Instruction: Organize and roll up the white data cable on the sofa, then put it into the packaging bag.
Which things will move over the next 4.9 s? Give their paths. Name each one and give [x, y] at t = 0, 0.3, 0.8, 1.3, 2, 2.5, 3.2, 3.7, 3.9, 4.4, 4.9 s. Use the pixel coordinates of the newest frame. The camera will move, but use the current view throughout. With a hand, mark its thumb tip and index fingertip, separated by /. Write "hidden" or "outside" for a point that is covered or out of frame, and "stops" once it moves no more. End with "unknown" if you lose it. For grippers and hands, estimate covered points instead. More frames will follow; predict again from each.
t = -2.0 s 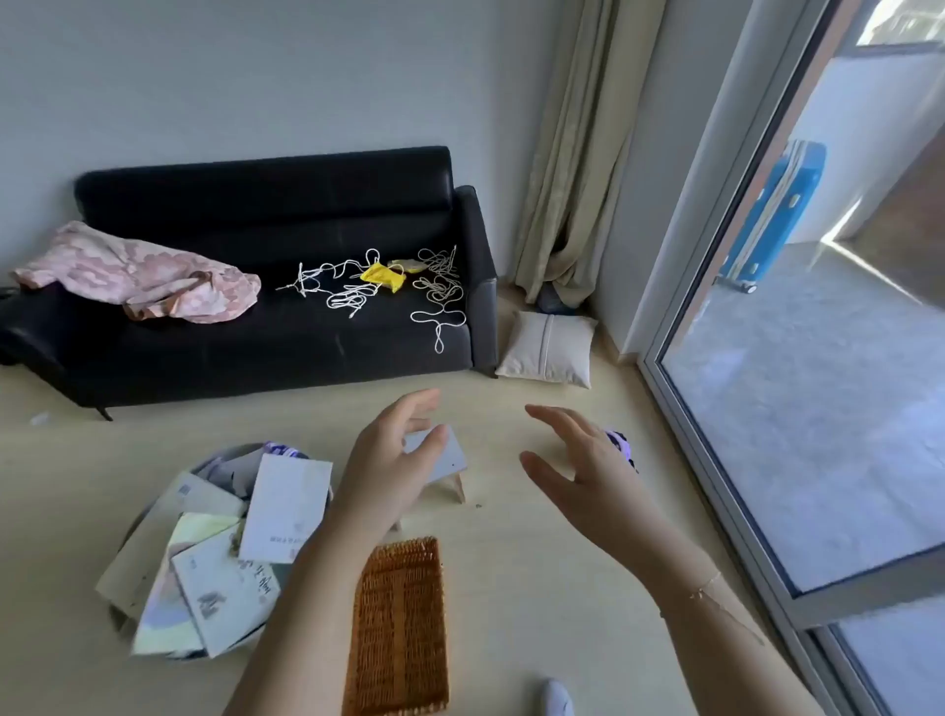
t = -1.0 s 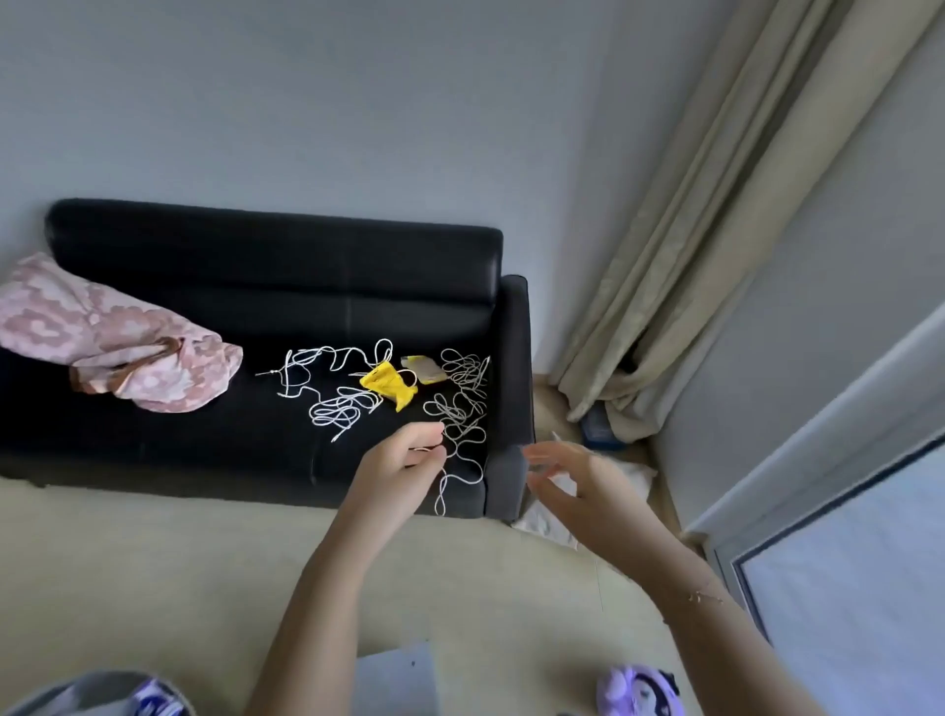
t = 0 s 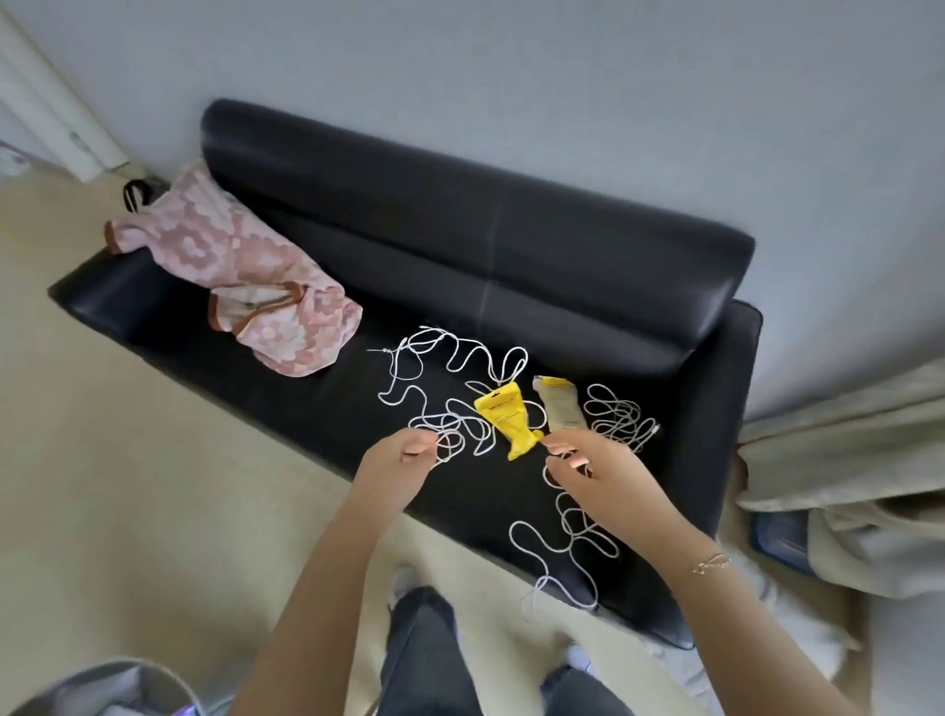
white data cable: [453, 422] [453, 422] [453, 422] [453, 422] [444, 434] [440, 451] [413, 445] [409, 449] [414, 446] [407, 447] [404, 445]
left hand: [431, 447]/[441, 436] [390, 419]/[404, 415] [389, 446]/[401, 442] [414, 438]/[417, 443] [411, 450]/[412, 447] [419, 470]/[430, 462] [382, 462]/[394, 468] [348, 441]/[353, 452] [364, 447]/[375, 449] [401, 464]/[405, 473] [368, 444]/[373, 451]
right hand: [548, 459]/[538, 439] [494, 415]/[492, 406] [448, 437]/[448, 431] [457, 447]/[466, 437] [464, 445]/[464, 446] [458, 469]/[454, 474] [429, 451]/[422, 458] [404, 469]/[411, 487] [421, 470]/[422, 483] [401, 487]/[413, 491] [424, 481]/[431, 497]

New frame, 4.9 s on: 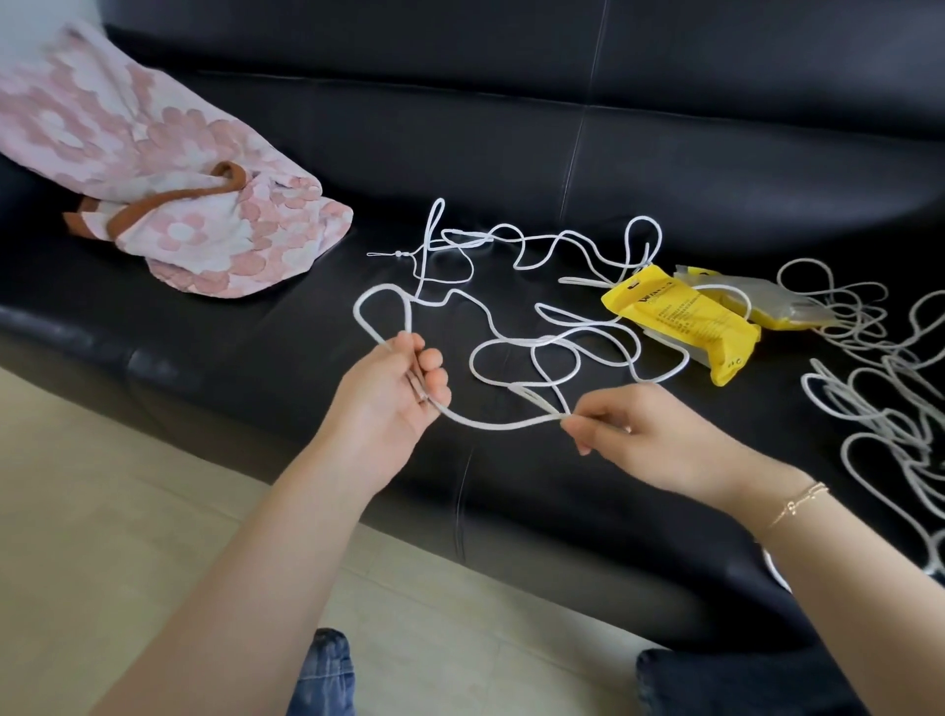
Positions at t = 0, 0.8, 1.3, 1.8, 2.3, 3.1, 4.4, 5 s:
white data cable: [495, 340] [528, 364] [458, 310] [501, 345] [494, 352] [422, 336] [533, 415] [522, 425]
left hand: [409, 334]/[425, 343] [518, 405]/[517, 443] [445, 339]/[459, 342] [519, 384]/[515, 404] [520, 391]/[518, 408] [433, 346]/[439, 359] [568, 473]/[530, 482] [559, 471]/[525, 455]
right hand: [562, 415]/[588, 454] [566, 359]/[604, 412] [609, 340]/[614, 384] [548, 398]/[551, 422] [522, 422]/[533, 443] [563, 418]/[614, 455] [553, 390]/[566, 411] [541, 380]/[572, 407]

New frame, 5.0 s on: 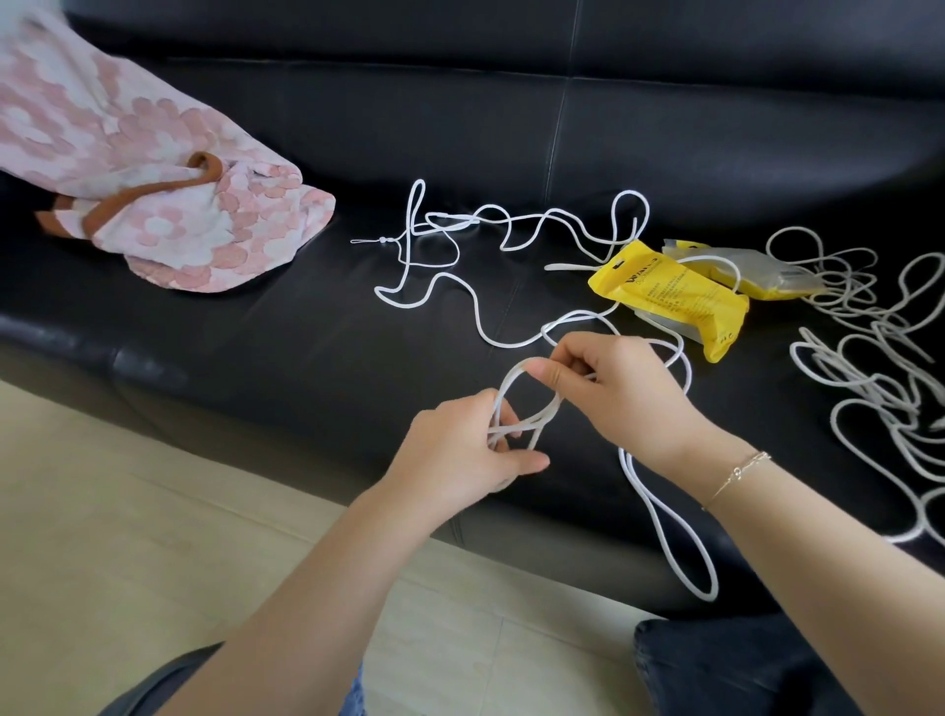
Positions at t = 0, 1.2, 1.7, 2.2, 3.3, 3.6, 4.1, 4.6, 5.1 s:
white data cable: [509, 406] [473, 343] [422, 331] [444, 343] [478, 352] [488, 355] [437, 332] [454, 345] [447, 346]
left hand: [548, 450]/[514, 436] [502, 366]/[519, 381] [438, 331]/[457, 354] [478, 340]/[488, 359] [504, 360]/[513, 385] [512, 366]/[512, 402] [473, 348]/[468, 369] [513, 352]/[523, 367] [495, 350]/[502, 370]
right hand: [526, 360]/[559, 385] [553, 367]/[532, 380] [572, 351]/[561, 376] [511, 393]/[529, 438] [555, 356]/[547, 388] [555, 352]/[588, 391] [567, 327]/[613, 377] [546, 379]/[548, 408] [521, 392]/[537, 423]

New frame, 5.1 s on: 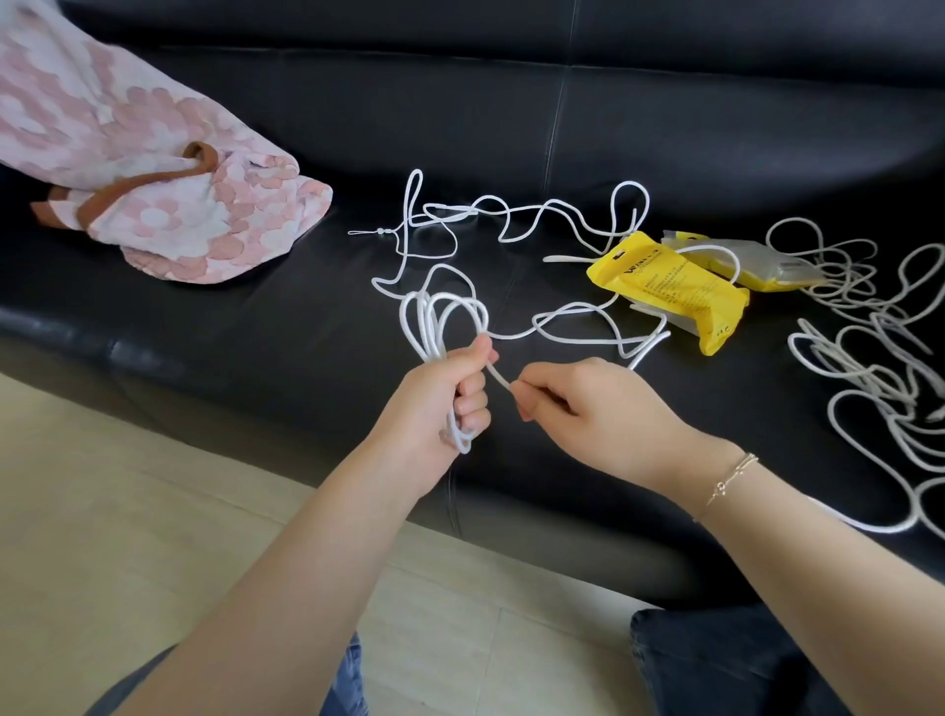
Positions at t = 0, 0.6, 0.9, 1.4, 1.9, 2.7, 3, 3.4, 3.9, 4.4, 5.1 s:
white data cable: [443, 337] [410, 330] [440, 326] [481, 358] [504, 380] [456, 347] [410, 334] [441, 346] [414, 340] [413, 330] [471, 355]
left hand: [492, 341]/[498, 361] [445, 325]/[449, 355] [452, 339]/[457, 355] [508, 368]/[519, 387] [530, 405]/[514, 426] [498, 359]/[497, 389] [455, 325]/[482, 330] [507, 343]/[520, 353] [438, 314]/[463, 331] [448, 319]/[474, 341] [498, 361]/[500, 394]
right hand: [518, 383]/[534, 414] [571, 392]/[573, 420] [548, 378]/[594, 410] [553, 349]/[555, 377] [563, 331]/[576, 345] [551, 349]/[577, 385] [576, 331]/[580, 366] [532, 378]/[542, 409] [556, 391]/[573, 413] [571, 379]/[575, 401] [576, 372]/[612, 396]

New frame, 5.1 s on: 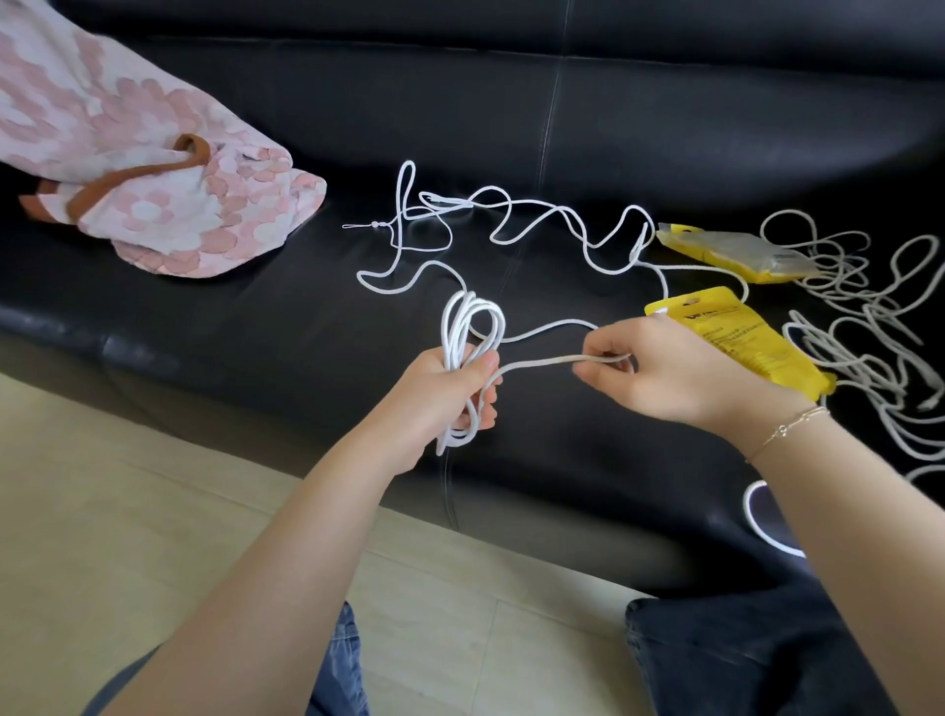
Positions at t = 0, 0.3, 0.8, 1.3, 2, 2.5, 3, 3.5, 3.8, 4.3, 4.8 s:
white data cable: [465, 347] [480, 357] [466, 355] [443, 339] [424, 338] [432, 326] [488, 321] [528, 315] [524, 316] [496, 301] [440, 287]
yellow packaging bag: [740, 340] [740, 340] [740, 340] [740, 340] [740, 340] [740, 340] [782, 423] [766, 392] [922, 183] [867, 275] [867, 275]
left hand: [493, 353]/[495, 385] [519, 360]/[498, 397] [495, 365]/[489, 389] [493, 340]/[508, 353] [462, 329]/[477, 346] [465, 311]/[478, 333] [518, 312]/[538, 326] [559, 305]/[578, 322] [557, 305]/[576, 323] [534, 283]/[552, 301] [470, 286]/[478, 303]
right hand: [570, 362]/[606, 387] [568, 341]/[571, 367] [565, 327]/[594, 363] [549, 348]/[559, 377] [538, 380]/[578, 407] [607, 356]/[613, 307] [724, 410]/[747, 353] [739, 319]/[744, 321] [886, 222]/[893, 237] [611, 379]/[599, 402] [584, 395]/[608, 429]

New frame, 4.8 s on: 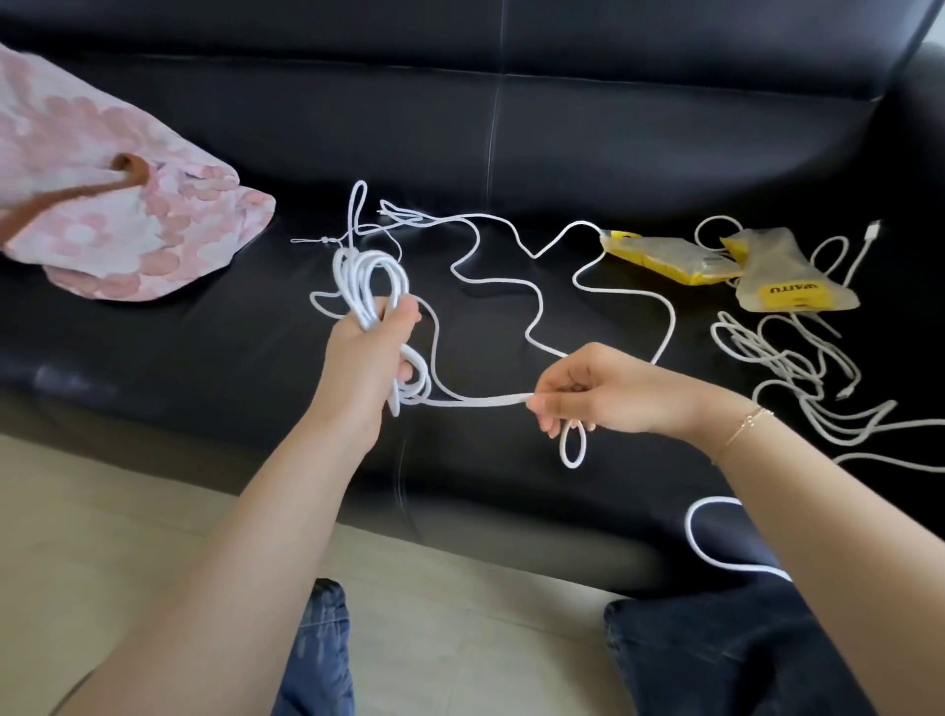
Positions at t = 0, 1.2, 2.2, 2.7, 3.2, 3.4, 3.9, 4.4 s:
white data cable: [376, 303] [449, 398] [417, 388] [417, 386] [402, 376] [385, 368] [374, 349] [430, 373]
left hand: [409, 300]/[418, 316] [491, 383]/[508, 405] [454, 373]/[444, 411] [455, 369]/[469, 389] [451, 363]/[462, 376] [423, 348]/[434, 359] [416, 347]/[412, 376] [473, 375]/[478, 384]
right hand: [523, 402]/[547, 433] [518, 345]/[515, 355] [519, 343]/[548, 373] [503, 353]/[519, 378] [478, 397]/[503, 419] [497, 392]/[530, 425] [514, 397]/[524, 427] [500, 368]/[512, 398]

